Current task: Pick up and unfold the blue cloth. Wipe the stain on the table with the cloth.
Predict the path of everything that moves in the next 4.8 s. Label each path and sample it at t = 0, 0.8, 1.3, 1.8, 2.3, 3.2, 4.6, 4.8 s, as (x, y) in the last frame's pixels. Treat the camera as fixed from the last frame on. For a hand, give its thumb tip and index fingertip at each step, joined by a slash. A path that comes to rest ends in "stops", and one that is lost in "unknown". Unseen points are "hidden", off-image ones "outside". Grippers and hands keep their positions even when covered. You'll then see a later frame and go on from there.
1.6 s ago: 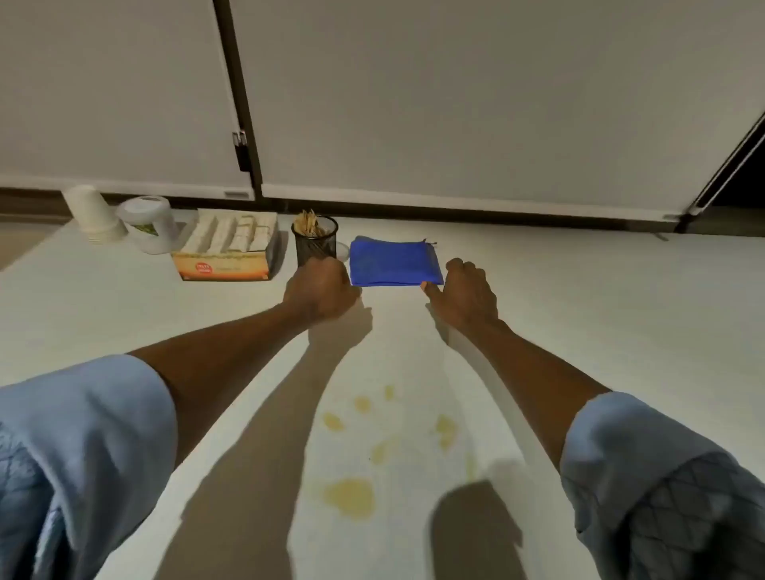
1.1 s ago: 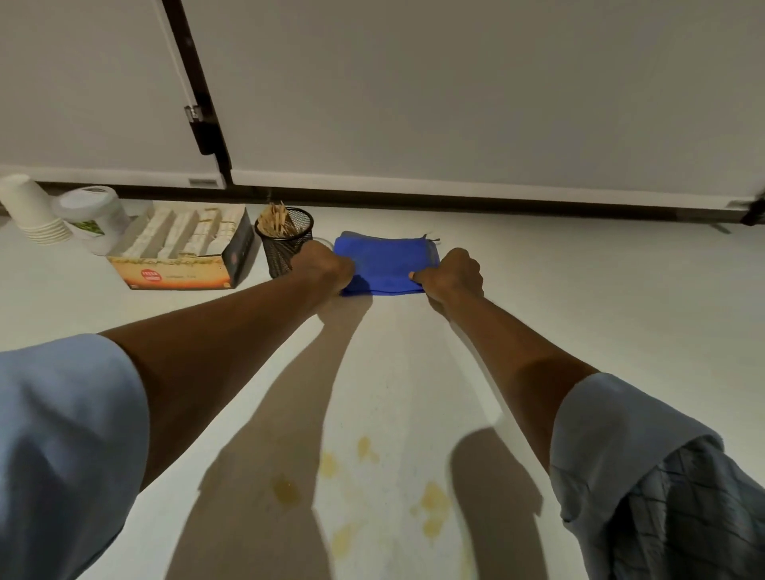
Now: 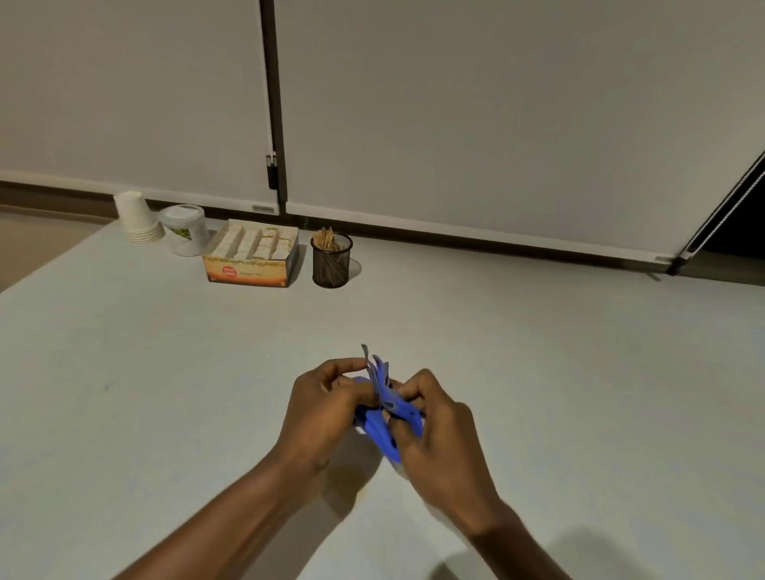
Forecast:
blue cloth: (385, 413) (307, 515) (346, 553) (383, 556) (380, 518) (366, 457) (358, 423) (311, 411)
left hand: (370, 400)/(372, 368) (294, 507)/(289, 462) (333, 552)/(295, 530) (359, 526)/(352, 502) outside/(258, 491) outside/(185, 500) (247, 575)/(198, 452) (246, 553)/(212, 440)
right hand: (391, 415)/(399, 407) (355, 488)/(348, 457) (393, 490)/(382, 484) (388, 530)/(382, 499) outside/(376, 523) (367, 508)/(351, 444) (364, 457)/(347, 411) (325, 458)/(300, 407)

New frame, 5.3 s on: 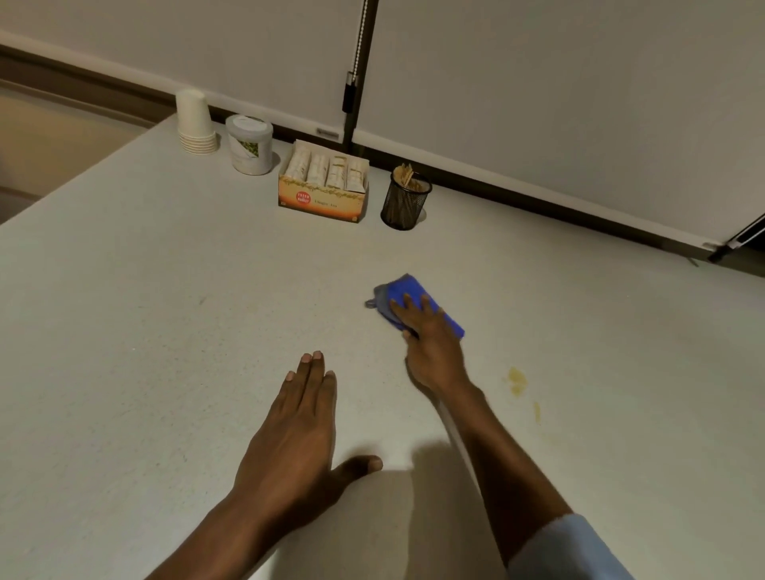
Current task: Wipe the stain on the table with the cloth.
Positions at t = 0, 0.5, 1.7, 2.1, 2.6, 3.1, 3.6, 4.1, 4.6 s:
blue cloth: (414, 305) (425, 295) (483, 340) (552, 371) (553, 430) (582, 464) (543, 470) (505, 474) (428, 435)
left hand: (386, 456)/(330, 355) (383, 452)/(327, 353) (462, 490)/(396, 380) (473, 507)/(404, 393) (496, 530)/(423, 411) (525, 563)/(454, 426) (497, 529)/(418, 400) (448, 514)/(365, 385) (398, 491)/(320, 376)
right hand: (418, 334)/(404, 298) (423, 320)/(410, 286) (481, 370)/(470, 332) (551, 397)/(541, 362) (554, 477)/(541, 431) (581, 514)/(569, 470) (537, 528)/(524, 477) (499, 536)/(482, 478) (423, 484)/(404, 428)

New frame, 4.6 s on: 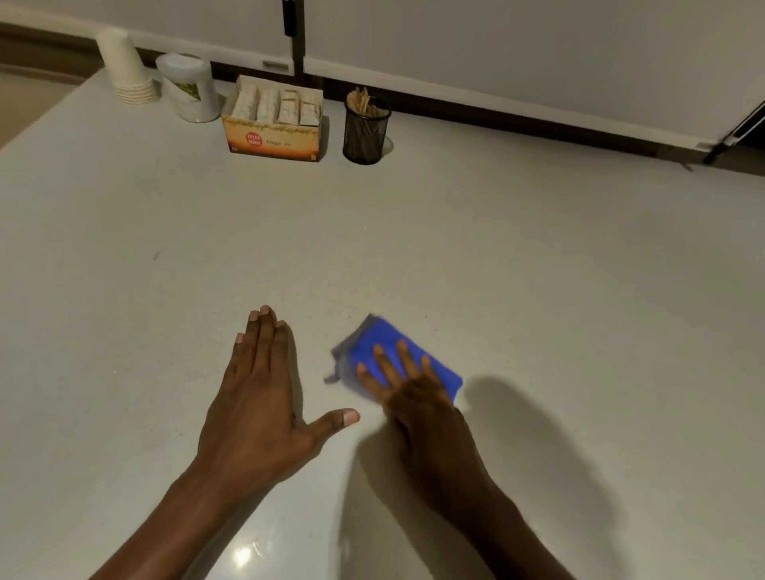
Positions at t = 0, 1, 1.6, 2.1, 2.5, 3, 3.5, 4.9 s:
blue cloth: (392, 360) (368, 301) (343, 223) (378, 234) (317, 320) (327, 324) (333, 209) (481, 290)
left hand: (357, 410)/(278, 315) (330, 376)/(254, 296) (308, 372)/(240, 292) (280, 361)/(208, 289) (280, 368)/(205, 293) (297, 381)/(223, 297) (260, 383)/(173, 301) (342, 398)/(271, 305)
right hand: (392, 406)/(367, 355) (366, 338)/(343, 297) (346, 251)/(328, 222) (379, 257)/(359, 233) (328, 356)/(291, 324) (335, 361)/(298, 324) (331, 229)/(322, 208) (488, 336)/(470, 284)

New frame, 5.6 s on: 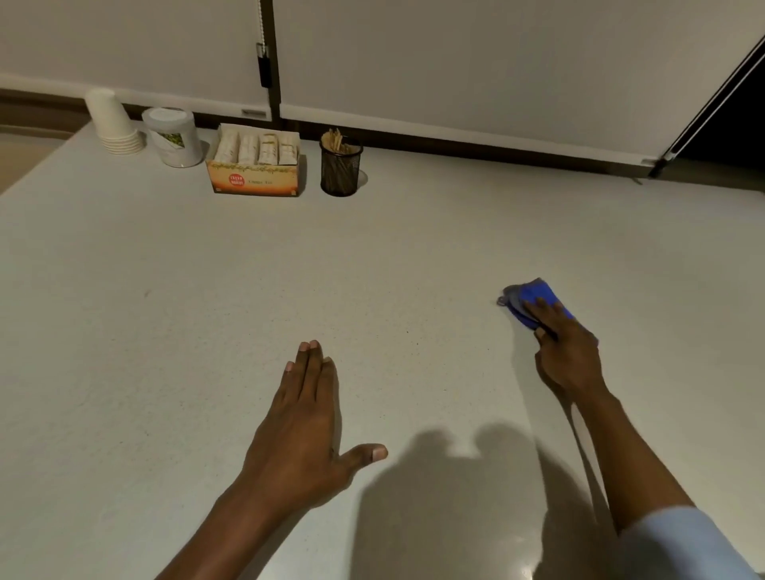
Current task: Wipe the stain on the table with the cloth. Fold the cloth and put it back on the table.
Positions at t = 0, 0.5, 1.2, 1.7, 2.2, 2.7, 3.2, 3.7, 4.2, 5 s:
blue cloth: (538, 306) (394, 314) (401, 368) (384, 374) (370, 378) (377, 385) (423, 301) (439, 222) (412, 181) (410, 186)
left hand: (390, 443)/(322, 345) (392, 442)/(323, 345) (393, 334)/(388, 345) (390, 339)/(383, 330) (361, 348)/(355, 336) (370, 351)/(358, 358) (372, 261)/(363, 253) (399, 192)/(391, 191) (386, 162)/(380, 153) (392, 203)/(383, 189)
right hand: (546, 335)/(535, 304) (409, 357)/(375, 313) (420, 377)/(400, 348) (381, 382)/(391, 341) (388, 360)/(389, 348) (395, 371)/(395, 356) (477, 280)/(506, 239) (487, 214)/(476, 207) (441, 190)/(444, 170) (432, 205)/(429, 193)

